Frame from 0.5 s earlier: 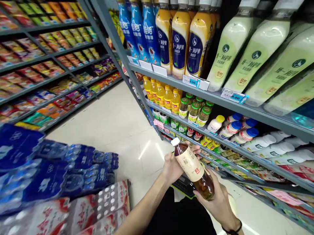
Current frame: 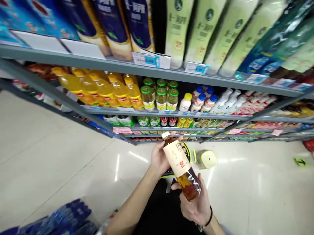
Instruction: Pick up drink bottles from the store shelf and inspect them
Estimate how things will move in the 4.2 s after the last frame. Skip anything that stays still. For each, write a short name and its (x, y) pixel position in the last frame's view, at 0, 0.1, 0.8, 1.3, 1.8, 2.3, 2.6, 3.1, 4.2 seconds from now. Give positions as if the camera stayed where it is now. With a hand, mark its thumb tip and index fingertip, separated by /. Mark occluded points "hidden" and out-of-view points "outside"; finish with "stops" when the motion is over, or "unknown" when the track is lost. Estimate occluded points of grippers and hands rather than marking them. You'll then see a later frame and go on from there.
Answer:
brown tea bottle with cream label: (181, 165) (181, 170) outside outside outside outside outside outside outside
left hand: (166, 140)/(175, 133) (172, 145)/(177, 141) (220, 201)/(219, 200) outside outside outside outside outside outside
right hand: (198, 172)/(172, 188) (198, 178)/(169, 201) outside/(224, 228) outside outside outside outside outside outside/(217, 232)

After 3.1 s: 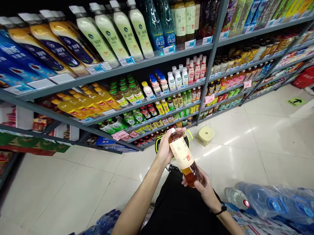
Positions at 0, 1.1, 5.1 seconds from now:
brown tea bottle with cream label: (185, 158) (190, 167) hidden
left hand: (173, 130)/(181, 130) (184, 163)/(179, 164) (205, 4)/outside
right hand: (193, 183)/(187, 169) (201, 175)/(197, 160) unknown

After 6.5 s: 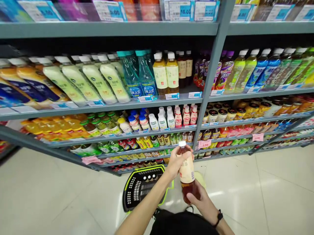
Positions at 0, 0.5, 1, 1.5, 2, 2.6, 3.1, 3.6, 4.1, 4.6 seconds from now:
brown tea bottle with cream label: (187, 172) (181, 167) (181, 174) (183, 174) (187, 166) (190, 165) (184, 162) (184, 164) (185, 164) (187, 165)
left hand: (191, 152)/(189, 148) (179, 157)/(185, 154) (174, 158)/(182, 149) (169, 150)/(179, 145) (168, 145)/(178, 142) (176, 144)/(183, 144) (173, 141)/(175, 143) (174, 144)/(177, 147) (173, 144)/(177, 145) (175, 145)/(182, 141)
right hand: (187, 192)/(184, 178) (188, 195)/(185, 177) (181, 202)/(191, 184) (194, 202)/(189, 186) (206, 177)/(181, 193) (204, 189)/(210, 168) (201, 188)/(190, 180) (199, 188)/(209, 165) (200, 188)/(212, 163) (206, 180)/(185, 191)

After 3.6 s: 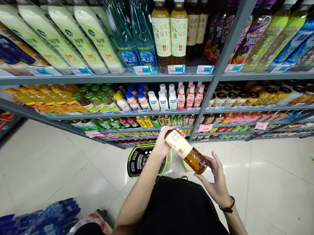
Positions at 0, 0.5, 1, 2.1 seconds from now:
brown tea bottle with cream label: (184, 149) (186, 149) (188, 150) (177, 152)
left hand: (175, 127)/(178, 130) (174, 127)/(178, 129) (176, 128)/(184, 124) (161, 134)/(170, 135)
right hand: (198, 173)/(211, 152) (199, 173)/(215, 151) (206, 167)/(183, 174) (193, 172)/(198, 154)

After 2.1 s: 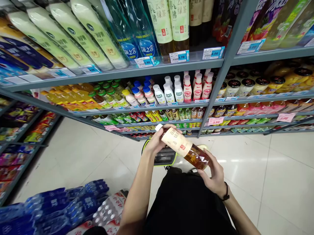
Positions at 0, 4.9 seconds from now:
yellow-green tea bottle with pale green label: (180, 21) (174, 107)
left hand: (164, 128)/(175, 128) (168, 65)/(181, 70)

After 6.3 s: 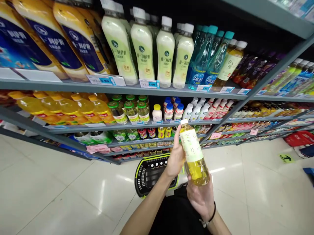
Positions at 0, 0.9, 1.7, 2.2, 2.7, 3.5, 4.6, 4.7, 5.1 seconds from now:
yellow-green tea bottle with pale green label: (193, 153) (176, 157) (177, 162) (172, 166) (176, 166) (169, 175) (163, 186) (164, 184) (162, 187)
left hand: (182, 143)/(182, 126) (135, 149)/(162, 131) (149, 148)/(167, 132) (152, 150)/(163, 138) (159, 151)/(163, 147) (153, 151)/(159, 153) (144, 157)/(150, 162) (144, 157)/(149, 163) (139, 160)/(149, 164)
right hand: (206, 168)/(189, 175) (192, 171)/(197, 162) (195, 171)/(179, 187) (192, 173)/(178, 181) (188, 180)/(194, 168) (188, 186)/(178, 197) (184, 192)/(165, 210) (185, 190)/(166, 205) (183, 203)/(174, 206)

